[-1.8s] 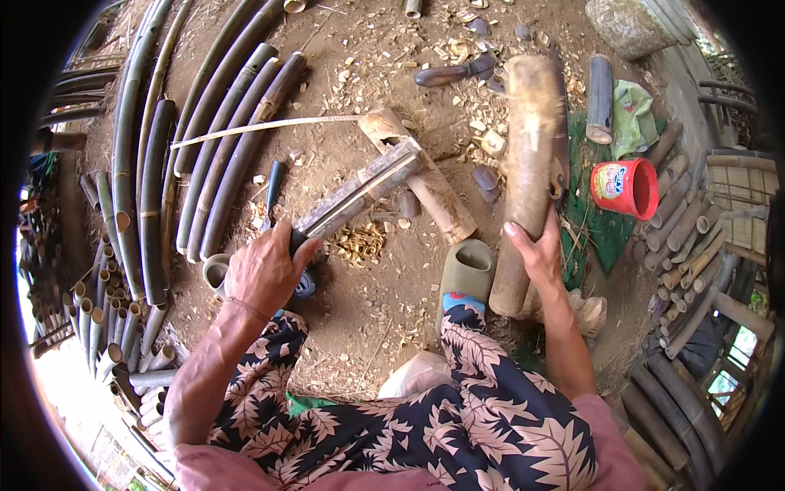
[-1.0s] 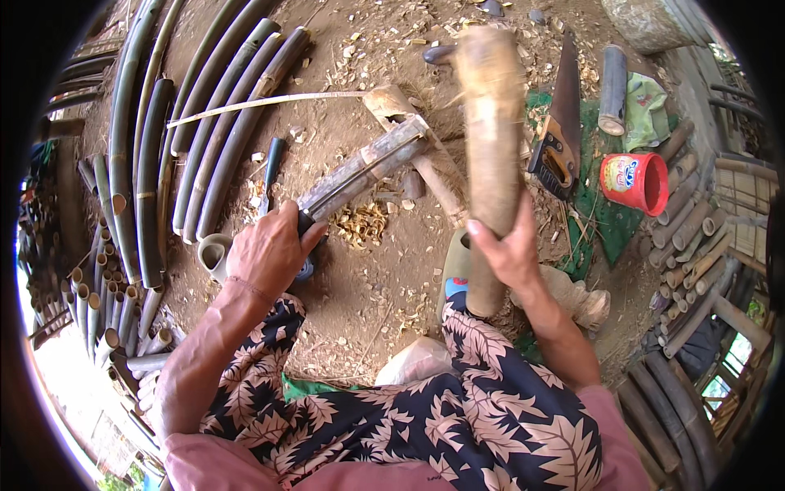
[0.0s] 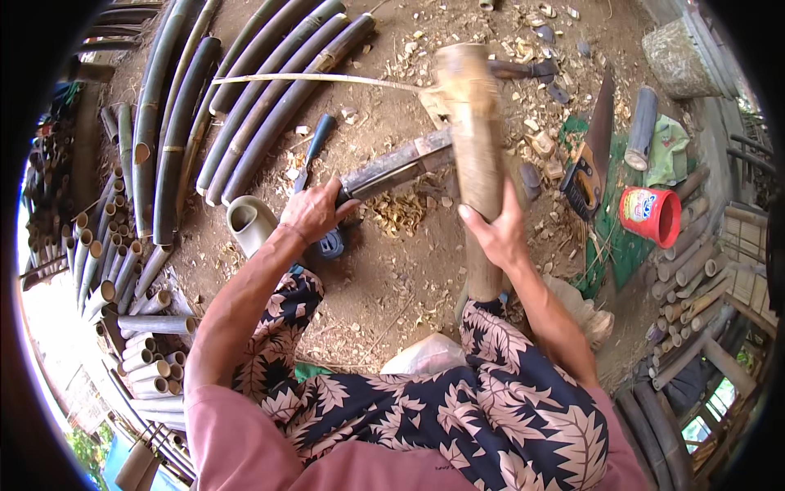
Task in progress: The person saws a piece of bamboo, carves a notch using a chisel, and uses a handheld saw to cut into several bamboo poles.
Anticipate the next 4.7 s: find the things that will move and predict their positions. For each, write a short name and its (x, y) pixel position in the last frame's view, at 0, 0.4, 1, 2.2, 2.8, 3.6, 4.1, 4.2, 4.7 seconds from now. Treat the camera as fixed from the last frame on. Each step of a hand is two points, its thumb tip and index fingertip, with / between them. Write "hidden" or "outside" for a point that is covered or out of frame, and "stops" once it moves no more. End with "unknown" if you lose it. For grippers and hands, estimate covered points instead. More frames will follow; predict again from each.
thick wooden log mallet: (478, 169) (578, 198) (558, 226) (541, 187) (534, 173) (538, 188) (549, 187) (536, 184) (407, 229)
machete with orange wooden handle: (378, 177) (345, 77) (389, 100) stops
blue-handled knife: (310, 157) (310, 157) (290, 138) (395, 155) (396, 168) (364, 169) (365, 176) (384, 155) (367, 167)
left hand: (357, 203)/(330, 198) (336, 113)/(318, 112) (302, 134)/(289, 127) (392, 136)/(392, 154) (398, 152)/(400, 168) (327, 151)/(343, 167) (331, 143)/(348, 166) (366, 119)/(379, 142) (359, 139)/(363, 161)
right hand: (465, 211)/(495, 164) (556, 218)/(585, 195) (542, 256)/(567, 235) (523, 232)/(542, 198) (513, 201)/(538, 177) (522, 213)/(536, 179) (537, 226)/(551, 189) (517, 220)/(537, 183) (414, 247)/(434, 199)

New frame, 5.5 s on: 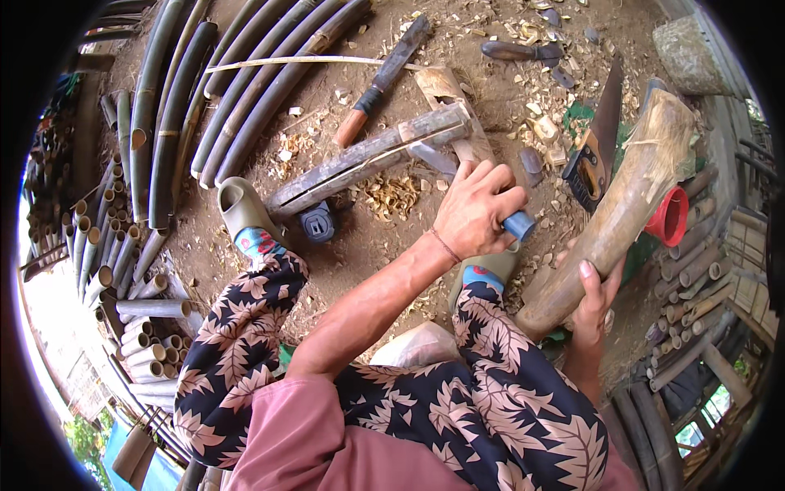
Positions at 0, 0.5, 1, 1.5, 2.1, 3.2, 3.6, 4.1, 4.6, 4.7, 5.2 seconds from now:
thick wooden log mallet: (617, 221) (624, 239) (516, 196) (478, 198) (407, 222) (539, 177) (432, 207) (507, 141) (520, 153) stops
gray bamboo tube with a long slit: (368, 158) (368, 158) (368, 158) (368, 158) (368, 158) (368, 158) (368, 158) (368, 158) (355, 153) (372, 125) (447, 292)
blue-handled knife: (464, 187) (457, 179) (444, 166) (395, 178) (332, 196) (378, 130) (343, 154) (525, 192) (711, 306) (701, 318) (595, 347)
left hand: (518, 217)/(512, 206) (507, 213)/(499, 206) (485, 192)/(491, 172) (472, 190)/(474, 165) (348, 173)/(347, 177) (352, 126)/(361, 141) (310, 148)/(320, 156) (536, 270)/(560, 259) (331, 194)/(313, 165) (349, 194)/(325, 172) (416, 276)/(458, 275)
right hand: (586, 264)/(607, 224) (563, 291)/(585, 241) (505, 270)/(524, 222) (477, 276)/(498, 223) (407, 251)/(422, 212) (524, 188)/(511, 181) (438, 225)/(444, 192) (544, 203)/(540, 192) (696, 347)/(708, 305) (691, 362)/(704, 312) (578, 409)/(599, 363)

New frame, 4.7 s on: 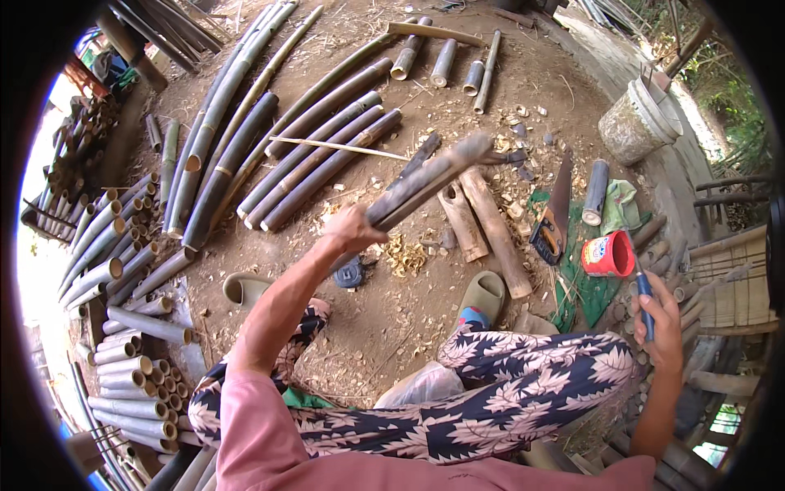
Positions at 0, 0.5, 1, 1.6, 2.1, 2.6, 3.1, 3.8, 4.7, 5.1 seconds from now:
gray bamboo tube with a long slit: (401, 200) (455, 313) (464, 304) (455, 292) (452, 288) (453, 288) (454, 286) (454, 283) (473, 305) (470, 305)
blue-handled knife: (639, 270) (562, 291) (512, 376) (497, 353) (492, 346) (465, 265) (461, 259) (451, 241) (499, 321) (509, 370)
left hand: (384, 241)/(365, 227) (436, 283)/(462, 292) (449, 300)/(462, 302) (454, 311)/(462, 313) (453, 308)/(460, 308) (457, 310)/(461, 306) (460, 307)/(461, 305) (460, 309)/(461, 305) (458, 319)/(488, 326) (457, 321)/(490, 333)
right hand: (644, 297)/(642, 270) (570, 345)/(572, 310) (522, 406)/(525, 379) (512, 385)/(510, 357) (507, 373)/(507, 347) (478, 286)/(476, 271) (468, 269)/(467, 254) (460, 249)/(458, 235) (518, 351)/(518, 323) (524, 400)/(523, 371)

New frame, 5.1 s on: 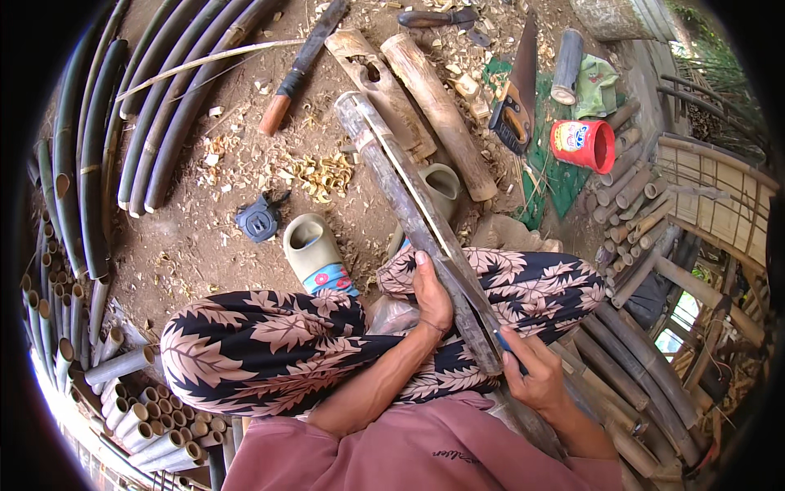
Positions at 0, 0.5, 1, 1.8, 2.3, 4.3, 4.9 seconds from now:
gray bamboo tube with a long slit: (424, 230) (423, 227) (421, 222) (421, 219) (428, 221) (429, 223) (417, 215)
blue-handled knife: (488, 323) (468, 287) (421, 199) (403, 165) (420, 192) (430, 198) (405, 177)
left hand: (412, 254)/(453, 256) (419, 252)/(447, 250) (429, 250)/(451, 242) (431, 252)/(448, 241) (429, 252)/(449, 239) (419, 240)/(446, 232) (410, 235)/(444, 224)
right hand: (508, 356)/(506, 329) (486, 322)/(485, 294) (446, 236)/(441, 205) (420, 196)/(415, 167) (443, 216)/(432, 185) (445, 222)/(443, 195) (429, 211)/(430, 183)

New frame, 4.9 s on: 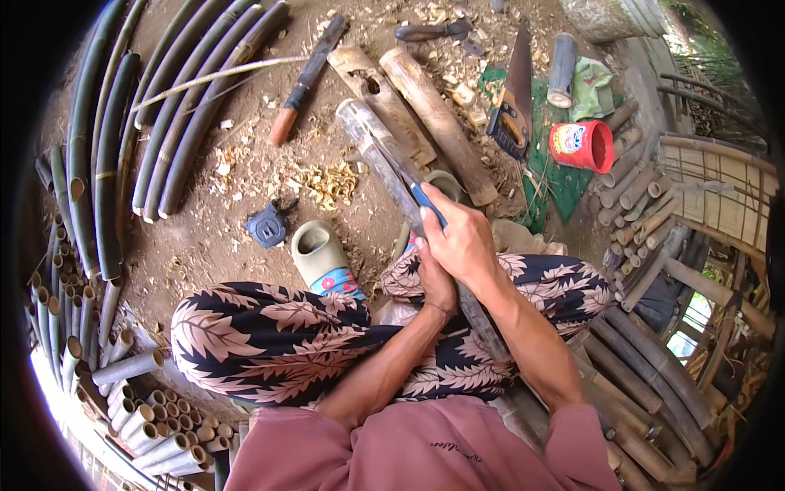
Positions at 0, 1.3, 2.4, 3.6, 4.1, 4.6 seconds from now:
gray bamboo tube with a long slit: (422, 222) (431, 225) (434, 235) (429, 232) stops
blue-handled knife: (408, 183) (404, 158) (501, 307) (435, 196) (436, 188) (407, 149)
left hand: (415, 241)/(449, 231) (419, 239)/(444, 234) (436, 247)/(451, 249) (433, 242)/(447, 234) stops
right hand: (431, 215)/(432, 189) (419, 176)/(419, 160) (514, 345)/(516, 315) (455, 226)/(455, 201) (444, 208)/(443, 183) (419, 169)/(420, 147)

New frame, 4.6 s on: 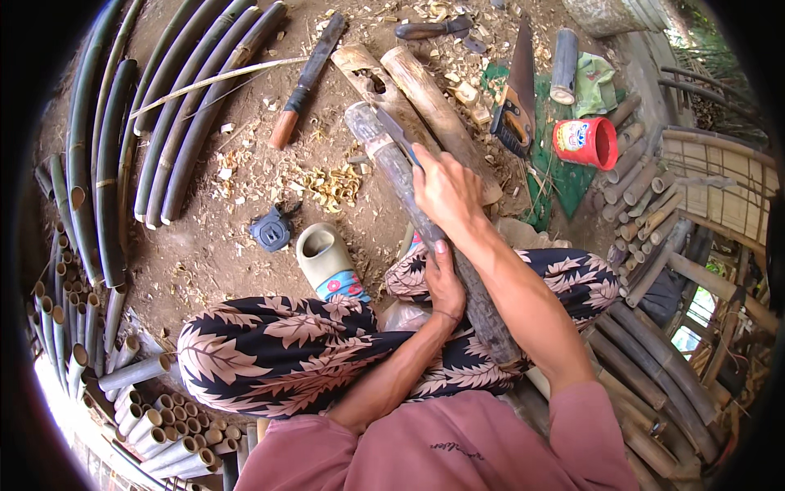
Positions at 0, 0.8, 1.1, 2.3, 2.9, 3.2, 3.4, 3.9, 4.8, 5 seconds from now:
gray bamboo tube with a long slit: (432, 230) (440, 230) (425, 192) (424, 231) (422, 228) (419, 224) (418, 224) (423, 224) (416, 223) (411, 220)
blue-handled knife: (406, 149) (403, 133) (414, 46) (475, 274) (450, 250) (467, 272) (449, 245) (370, 147) (435, 248) (398, 206)
left hand: (437, 243)/(449, 237) (439, 241)/(447, 238) (470, 226)/(416, 204) (392, 217)/(430, 214) (407, 225)/(429, 227) (411, 227)/(429, 230) (410, 227)/(431, 230) (413, 229)/(428, 228) (401, 226)/(431, 222) (404, 227)/(432, 225)
right hand: (419, 169)/(419, 146) (415, 152)/(413, 132) (357, 102)/(416, 85) (501, 314)/(503, 280) (480, 294)/(478, 262) (493, 314)/(492, 281) (477, 286)/(476, 255) (389, 161)/(393, 143) (462, 283)/(451, 251) (416, 229)/(410, 200)

